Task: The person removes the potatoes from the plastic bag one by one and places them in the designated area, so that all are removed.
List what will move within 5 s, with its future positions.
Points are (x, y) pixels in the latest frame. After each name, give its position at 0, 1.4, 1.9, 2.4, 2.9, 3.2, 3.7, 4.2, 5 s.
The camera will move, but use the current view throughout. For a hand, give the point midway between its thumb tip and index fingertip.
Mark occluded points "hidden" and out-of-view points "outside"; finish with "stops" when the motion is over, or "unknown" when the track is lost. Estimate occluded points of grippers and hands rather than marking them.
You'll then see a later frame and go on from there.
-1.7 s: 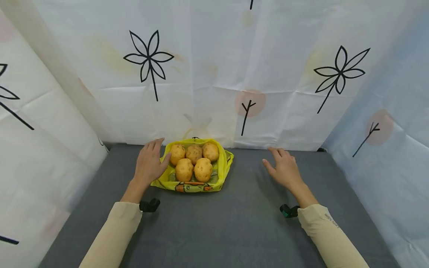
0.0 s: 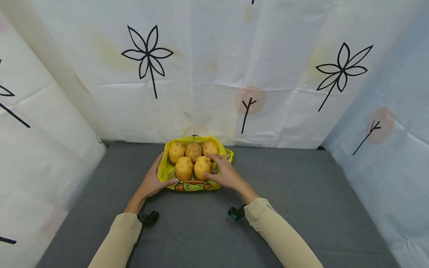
yellow potato: (202, 167) (230, 157) (244, 161) stops
right hand: (203, 165) (228, 157) (242, 159) (240, 158) (239, 156) (231, 151) (196, 157) (182, 163) (184, 160)

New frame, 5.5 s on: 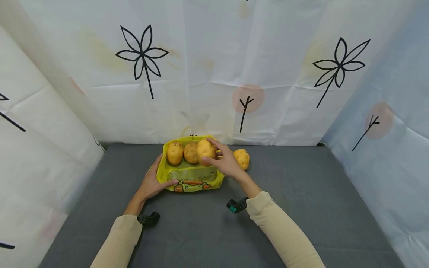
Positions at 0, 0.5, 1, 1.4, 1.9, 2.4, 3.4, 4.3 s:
yellow potato: (206, 152) (235, 148) (259, 151) (262, 157) (259, 160) stops
right hand: (204, 149) (234, 143) (260, 145) (262, 152) (257, 154) (256, 154) (214, 141) (203, 146)

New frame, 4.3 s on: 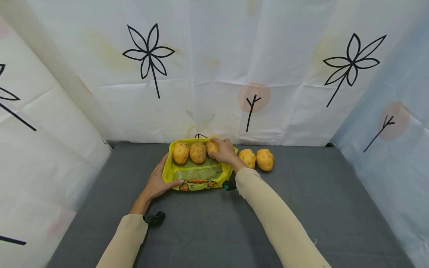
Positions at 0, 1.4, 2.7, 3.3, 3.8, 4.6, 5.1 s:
yellow potato: (213, 148) (252, 140) (283, 157) stops
right hand: (209, 146) (249, 137) (282, 154) (282, 153) (270, 144) (224, 143) (206, 147)

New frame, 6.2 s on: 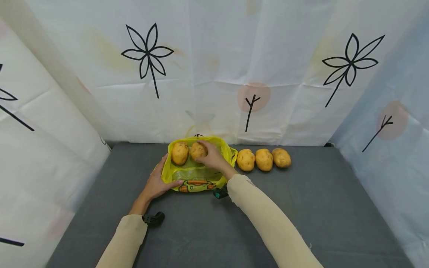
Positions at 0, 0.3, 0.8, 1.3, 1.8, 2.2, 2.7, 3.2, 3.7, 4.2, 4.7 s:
brownish speckled potato: (198, 152) (214, 148) (257, 144) (299, 149) (300, 161) stops
right hand: (194, 150) (210, 146) (255, 142) (298, 146) (299, 157) (297, 155) (279, 142) (217, 143) (183, 146) (176, 150) (181, 145)

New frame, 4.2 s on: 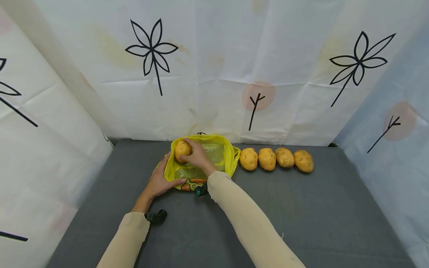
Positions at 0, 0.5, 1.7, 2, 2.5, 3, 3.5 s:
yellow potato: (183, 151) (187, 146) (290, 145) (315, 148) (331, 153) (324, 162) (321, 162)
right hand: (178, 147) (183, 143) (292, 141) (318, 144) (332, 149) (324, 155) (320, 156)

